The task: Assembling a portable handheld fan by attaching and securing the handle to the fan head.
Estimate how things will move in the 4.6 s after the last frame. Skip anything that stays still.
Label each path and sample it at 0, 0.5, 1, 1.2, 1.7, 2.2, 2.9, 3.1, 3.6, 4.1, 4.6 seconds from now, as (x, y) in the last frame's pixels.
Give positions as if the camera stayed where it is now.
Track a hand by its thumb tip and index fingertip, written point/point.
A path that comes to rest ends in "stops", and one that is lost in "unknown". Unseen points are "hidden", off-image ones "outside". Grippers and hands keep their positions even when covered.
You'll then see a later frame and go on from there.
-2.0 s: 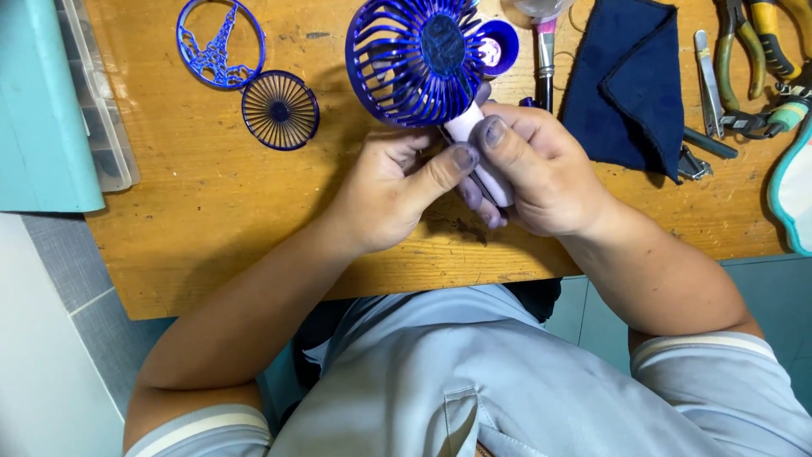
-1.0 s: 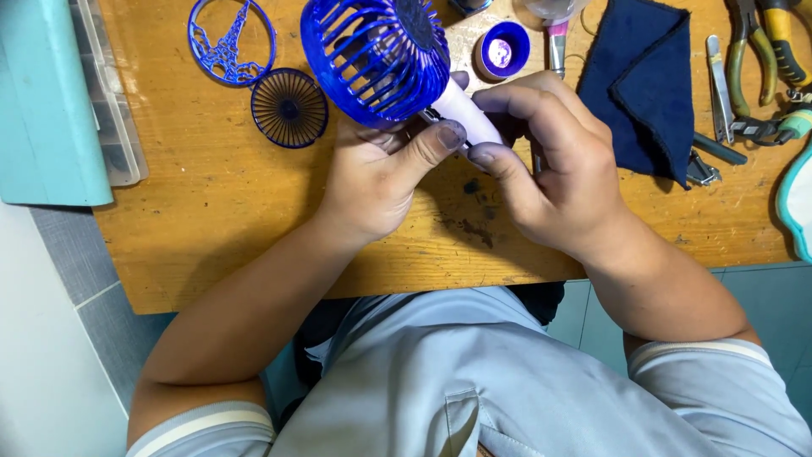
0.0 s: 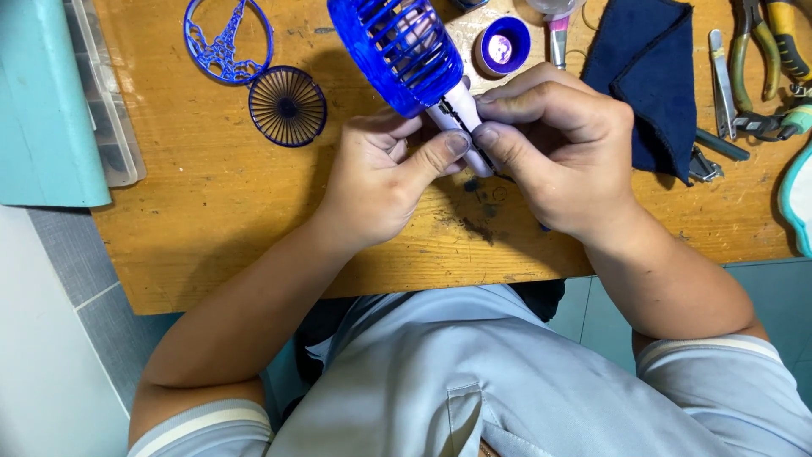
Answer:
blue handheld fan with lavender handle: (409, 69) (414, 64) (389, 42) (381, 44) (383, 50) (380, 55) (383, 70) (380, 72) (384, 72) (382, 74) (427, 66)
lavender handle cover with blue inside: (467, 114) (466, 118) (455, 94) (453, 92) (453, 95) (451, 97) (469, 115) (465, 118) (467, 123) (434, 135) (402, 145)
left hand: (463, 142)/(472, 116) (465, 146)/(470, 129) (443, 116)/(445, 96) (438, 110)/(440, 93) (442, 114)/(446, 96) (447, 127)/(442, 99) (423, 132)/(439, 75) (419, 136)/(429, 81) (421, 137)/(437, 84) (447, 142)/(472, 100) (457, 144)/(459, 161)
right hand: (477, 125)/(481, 113) (478, 132)/(482, 122) (457, 162)/(463, 88) (455, 151)/(456, 81) (452, 157)/(465, 76) (456, 149)/(459, 86) (473, 164)/(466, 92) (469, 167)/(464, 97) (470, 171)/(468, 102) (458, 164)/(441, 121) (554, 112)/(557, 49)

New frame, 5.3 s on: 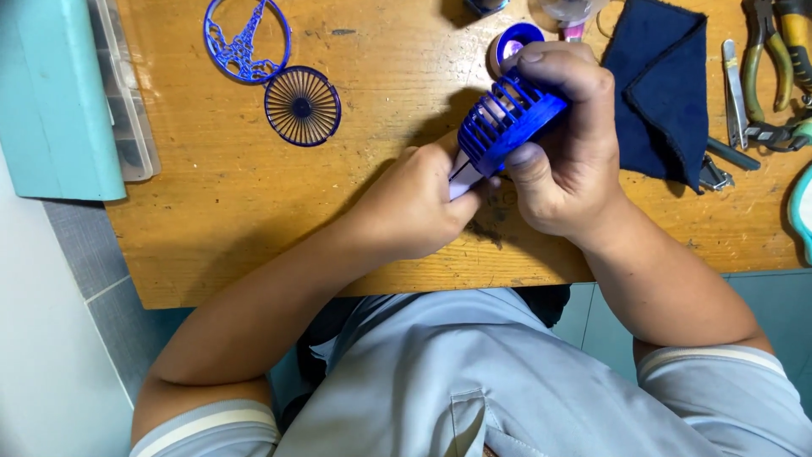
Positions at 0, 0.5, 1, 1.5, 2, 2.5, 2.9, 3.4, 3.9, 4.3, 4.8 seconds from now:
blue handheld fan with lavender handle: (504, 129) (502, 133) (504, 129) (500, 116) (505, 133) (501, 134) (498, 132) (488, 67) (461, 59) (441, 65) (415, 83)
lavender handle cover with blue inside: (458, 164) (459, 161) (461, 158) hidden hidden hidden hidden (452, 136) (494, 144) (490, 121) (477, 130)
left hand: (492, 188)/(484, 169) (488, 184)/(481, 165) (499, 185)/(469, 195) (507, 203)/(512, 192) (499, 206)/(491, 203) (499, 190)/(491, 191) (503, 180)/(468, 199) (476, 160)/(484, 174) (475, 145)/(494, 140) (477, 135)/(461, 70) (474, 126)/(469, 88)
right hand: (523, 152)/(530, 65) (518, 150)/(524, 67) (513, 149)/(529, 67) (489, 193)/(472, 134) (473, 203)/(447, 164) (470, 197)/(445, 165) (461, 186)/(448, 154) (496, 104)/(535, 28) (514, 93)/(503, 78) (497, 121)/(481, 92) (463, 152)/(468, 115)

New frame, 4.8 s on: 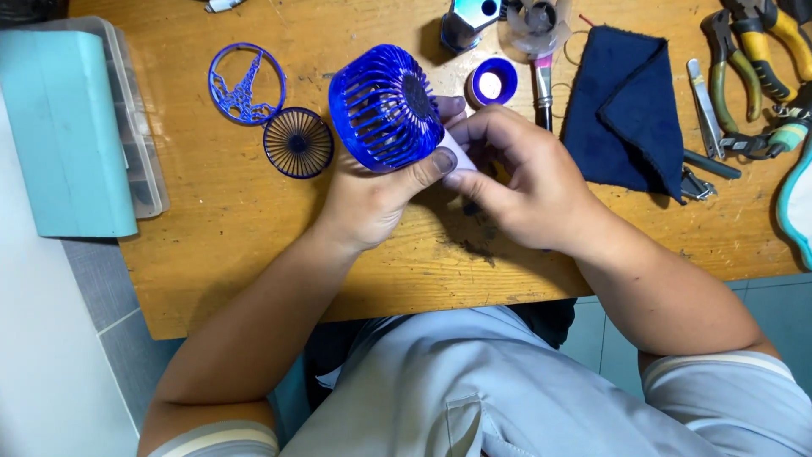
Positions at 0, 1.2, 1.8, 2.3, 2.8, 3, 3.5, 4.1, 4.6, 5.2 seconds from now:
blue handheld fan with lavender handle: (396, 117) (387, 115) (370, 98) (397, 105) (349, 87) (349, 87) (361, 102) (367, 121) (345, 113) (343, 112)
lavender handle cover with blue inside: (455, 155) (459, 137) (446, 138) (470, 153) (488, 97) (504, 79) (486, 75) (457, 110) (525, 60) (469, 105)
left hand: (452, 151)/(445, 118) (449, 147)/(411, 119) (434, 130)/(398, 93) (438, 141)/(405, 85) (397, 104)/(404, 76) (394, 113)/(405, 80) (409, 127)/(360, 38) (415, 140)/(348, 38) (412, 143)/(337, 33) (415, 142)/(340, 26)
right hand: (445, 176)/(448, 142) (459, 160)/(457, 122) (448, 187)/(445, 142) (470, 171)/(461, 165) (518, 108)/(516, 77) (517, 97)/(539, 68) (510, 134)/(471, 130) (454, 152)/(456, 161) (524, 109)/(521, 83) (532, 116)/(489, 80)

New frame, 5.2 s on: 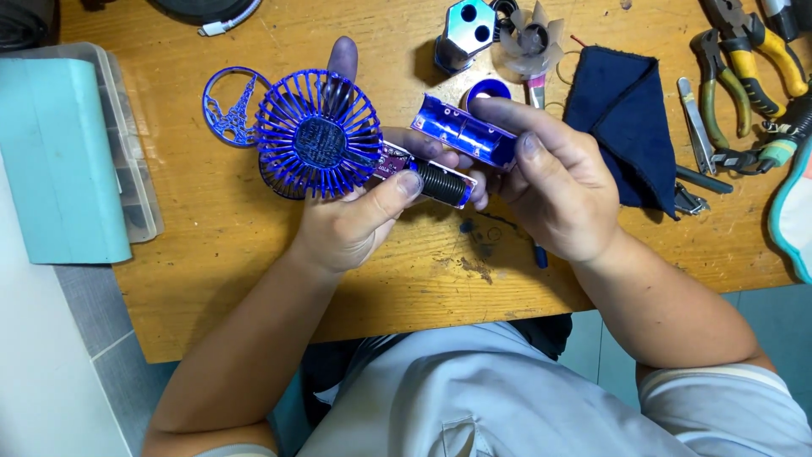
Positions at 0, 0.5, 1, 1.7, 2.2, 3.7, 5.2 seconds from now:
blue handheld fan with lavender handle: (340, 142) (330, 137) (338, 127) (342, 115) (358, 119) (375, 120) (417, 111)
lavender handle cover with blue inside: (464, 132) (465, 125) (485, 115) (462, 141) (444, 152) (441, 152) (480, 167)
left hand: (412, 172)/(336, 57) (405, 169)/(328, 58) (392, 183)/(404, 112) (420, 167)/(412, 123) (425, 175)/(414, 141) (440, 173)/(432, 153) (445, 174)/(466, 176)
right hand: (527, 144)/(484, 107) (520, 148)/(491, 116) (522, 152)/(517, 97) (474, 181)/(493, 125) (455, 181)/(472, 152) (460, 174)/(465, 151) (453, 182)/(457, 137)

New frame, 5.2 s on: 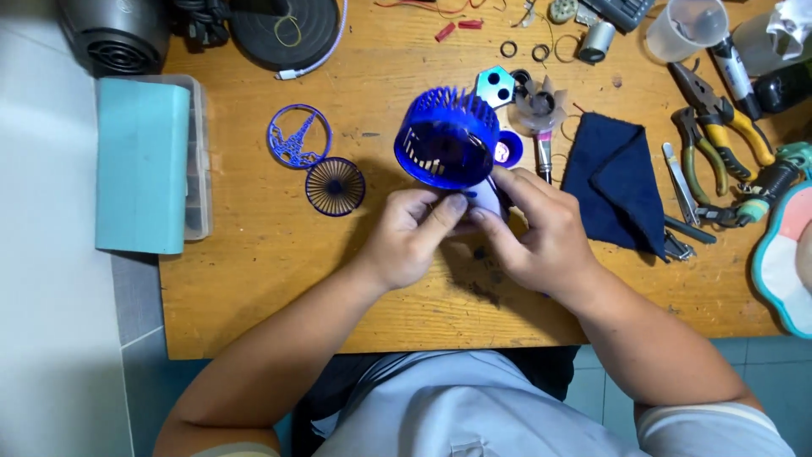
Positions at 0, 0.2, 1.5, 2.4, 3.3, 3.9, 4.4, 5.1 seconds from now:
blue handheld fan with lavender handle: (453, 150) (452, 153) (430, 177) (427, 179) (400, 172) (390, 177) (370, 185) (382, 192)
lavender handle cover with blue inside: (500, 198) (499, 203) (482, 211) (471, 211) (464, 214) (469, 239) hidden hidden
left hand: (472, 200)/(489, 203) (466, 201)/(480, 195) (471, 206)/(477, 209) (468, 218)/(471, 193) (442, 211)/(452, 191) (447, 216)/(449, 207) (430, 200)/(423, 227) (441, 223)/(422, 241)
right hand: (477, 209)/(483, 173) (475, 212)/(472, 174) (462, 227)/(466, 191) (469, 236)/(471, 200) (456, 242)/(488, 239) (448, 257)/(468, 254) (438, 261)/(458, 275) (467, 230)/(468, 206)

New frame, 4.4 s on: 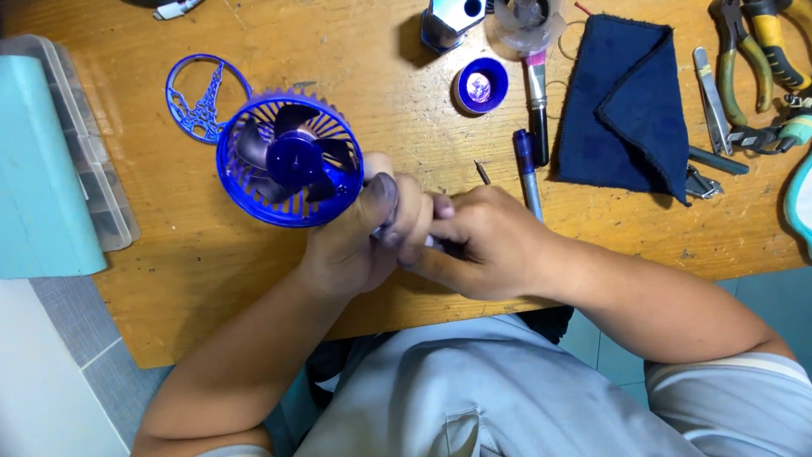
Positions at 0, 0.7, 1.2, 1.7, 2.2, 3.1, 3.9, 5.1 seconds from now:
blue handheld fan with lavender handle: (304, 168) (327, 170) (489, 233) (485, 238) (487, 227) (273, 117) (360, 128) (350, 141)
left hand: (387, 180)/(383, 215) (408, 200)/(387, 226) (502, 267)/(507, 236) (511, 264)/(488, 277) (492, 259)/(469, 279) (371, 126)/(350, 177) (426, 151)/(408, 189) (423, 167)/(395, 207)
right hand: (408, 252)/(436, 262) (437, 216)/(439, 180) (518, 280)/(474, 164) (515, 231)/(468, 199) (519, 219)/(471, 181) (423, 221)/(428, 158) (454, 195)/(438, 161) (602, 57)/(615, 21)

